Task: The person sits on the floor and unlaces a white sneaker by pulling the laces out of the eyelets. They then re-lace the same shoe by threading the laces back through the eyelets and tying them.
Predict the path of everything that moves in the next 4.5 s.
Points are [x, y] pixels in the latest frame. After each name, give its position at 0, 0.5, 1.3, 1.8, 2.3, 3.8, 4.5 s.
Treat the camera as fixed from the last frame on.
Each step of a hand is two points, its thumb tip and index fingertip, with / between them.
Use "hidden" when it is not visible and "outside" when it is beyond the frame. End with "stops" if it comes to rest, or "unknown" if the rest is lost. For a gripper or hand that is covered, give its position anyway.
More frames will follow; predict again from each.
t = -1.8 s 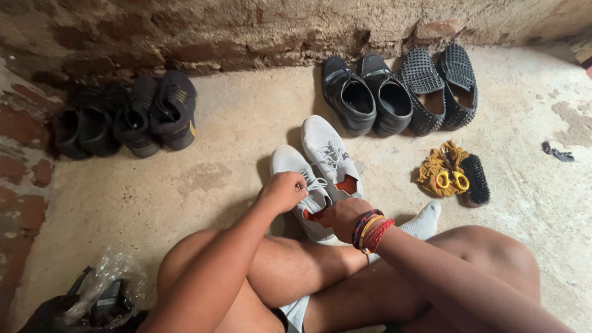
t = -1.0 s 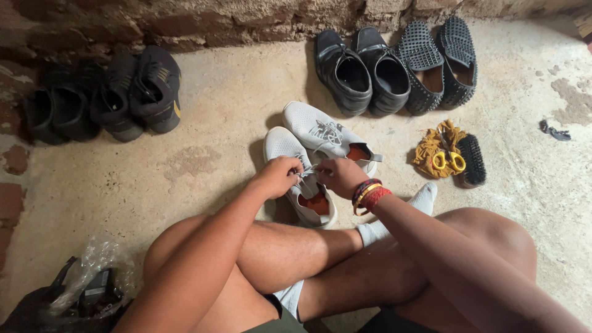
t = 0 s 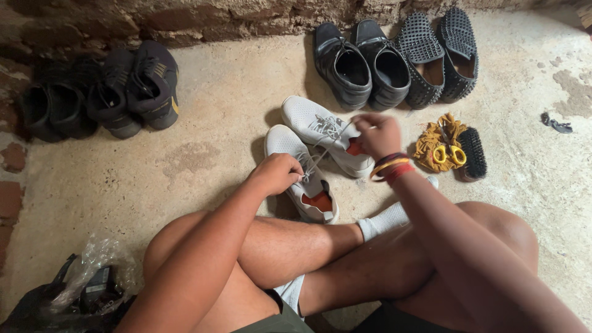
white shoelace: [312, 165] [313, 168] [314, 170] [309, 160] [299, 164] [306, 161] [301, 157]
left hand: [299, 178]/[301, 175] [294, 160]/[297, 163] [303, 171]/[304, 167] [306, 158]/[308, 162] [229, 118]/[225, 120] [298, 169]/[298, 164] [295, 155]/[292, 160]
right hand: [356, 120]/[353, 120] [423, 91]/[420, 89] [408, 85]/[404, 84] [368, 106]/[363, 104] [346, 120]/[341, 123] [344, 135]/[347, 114] [325, 175]/[328, 171]

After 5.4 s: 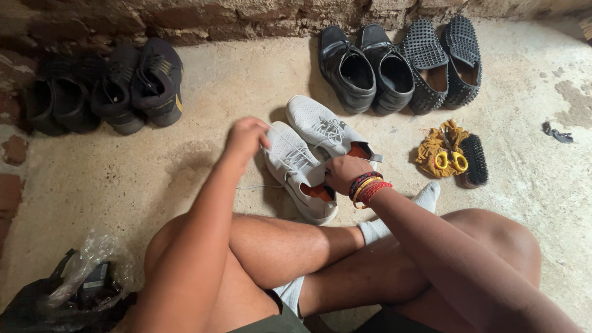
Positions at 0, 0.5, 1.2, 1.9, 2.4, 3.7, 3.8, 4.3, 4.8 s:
white knit sneaker: [300, 173] [299, 173] [299, 172] [288, 171] [287, 171] [295, 171] [295, 170] [296, 172] [297, 175]
white shoelace: [293, 160] [293, 161] [292, 161] [282, 162] [287, 161] [298, 161] [297, 161] [305, 162] [308, 162]
left hand: [262, 125]/[268, 130] [241, 132]/[225, 119] [278, 175]/[277, 170] [262, 152]/[264, 151] [286, 199]/[267, 179] [282, 193]/[262, 175] [281, 194]/[267, 173] [298, 165]/[295, 163] [301, 167]/[303, 154]
right hand: [328, 176]/[329, 172] [327, 176]/[327, 171] [326, 177]/[327, 174] [312, 185]/[317, 172] [302, 183]/[300, 170] [316, 163]/[319, 167] [315, 162]/[316, 163] [317, 168]/[314, 167] [309, 164]/[307, 161]

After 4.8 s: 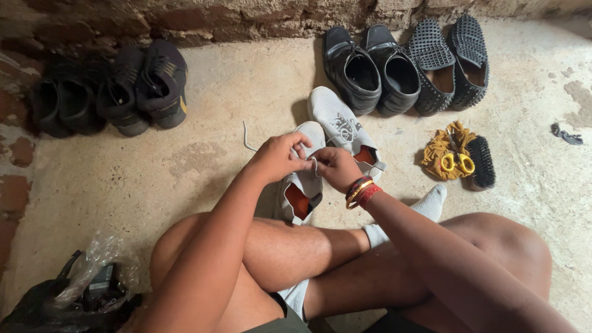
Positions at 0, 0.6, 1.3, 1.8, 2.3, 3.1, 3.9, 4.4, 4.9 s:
white knit sneaker: [302, 176] [302, 172] [301, 174] [297, 171] [301, 172] [300, 169] [294, 185] [292, 189] [288, 187]
white shoelace: [312, 163] [313, 153] [308, 162] [307, 161] [312, 170] [305, 155] [279, 176] [275, 182] [274, 176]
left hand: [306, 168]/[307, 155] [303, 163]/[298, 160] [305, 169]/[303, 154] [288, 175]/[293, 163] [297, 169]/[297, 162] [294, 161]/[293, 160] [278, 166]/[283, 165] [279, 174]/[263, 176] [251, 135]/[249, 136]
right hand: [313, 164]/[312, 162] [344, 147]/[332, 143] [307, 169]/[310, 164] [324, 155]/[323, 154] [343, 178]/[334, 175] [313, 193]/[312, 175] [319, 195]/[323, 199] stops

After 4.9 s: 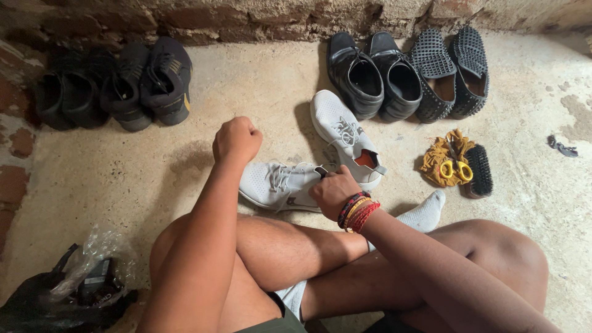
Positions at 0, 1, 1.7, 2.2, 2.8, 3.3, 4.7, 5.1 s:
white shoelace: [277, 177] [278, 181] [277, 171] [278, 176] [277, 173] [286, 162] [299, 165] [287, 171]
left hand: [256, 135]/[253, 136] [273, 182]/[263, 181] [247, 127]/[244, 128] [270, 169]/[260, 173] [258, 138]/[255, 148] [256, 144]/[243, 143] [294, 174]/[289, 167] [279, 177]/[278, 176]

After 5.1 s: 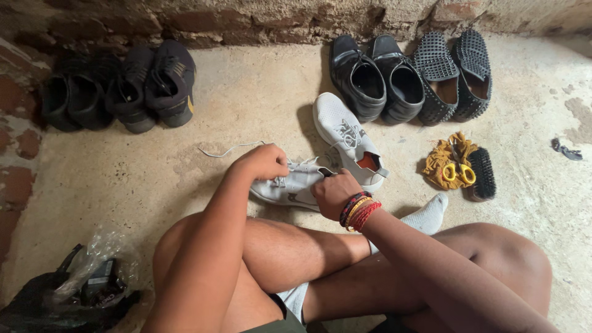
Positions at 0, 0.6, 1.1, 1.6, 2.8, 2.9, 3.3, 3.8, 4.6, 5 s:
white shoelace: [290, 169] [305, 164] [293, 164] [293, 163] [302, 158] [303, 164] [296, 154] [296, 164] stops
left hand: [282, 175]/[280, 174] [299, 169]/[297, 166] [289, 155]/[289, 157] [280, 143]/[280, 147] [295, 161]/[291, 156] [302, 169]/[301, 159] [283, 157]/[287, 159] [291, 170]/[297, 165] [293, 172]/[294, 169] [288, 176]/[300, 170]
right hand: [323, 197]/[325, 199] [322, 187]/[326, 180] [327, 191]/[333, 190] [327, 190]/[333, 190] [326, 186]/[332, 186] [326, 186]/[332, 186] [325, 185]/[330, 187] [325, 187]/[331, 187] [320, 179]/[305, 171] [325, 179]/[307, 172]

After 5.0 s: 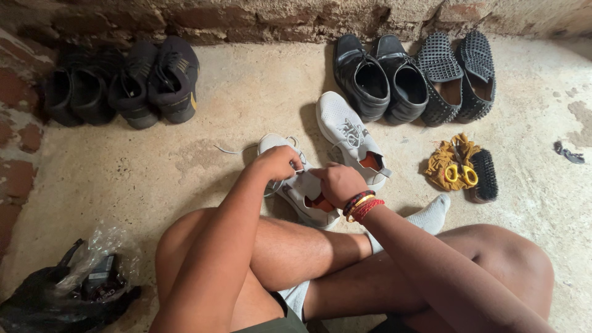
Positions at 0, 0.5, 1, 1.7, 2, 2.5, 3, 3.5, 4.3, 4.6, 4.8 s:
white shoelace: [300, 163] [299, 162] [290, 176] [286, 169] [298, 163] [298, 160] [294, 164] [298, 166] [286, 166] [299, 163] [287, 167]
left hand: [289, 176]/[301, 170] [297, 170]/[298, 170] [299, 161]/[298, 163] [247, 155]/[244, 148] [290, 176]/[287, 170] [296, 171]/[289, 173] [292, 164]/[290, 170] [289, 164]/[292, 166] [274, 149]/[271, 138] [293, 164]/[292, 164] [272, 152]/[273, 155]

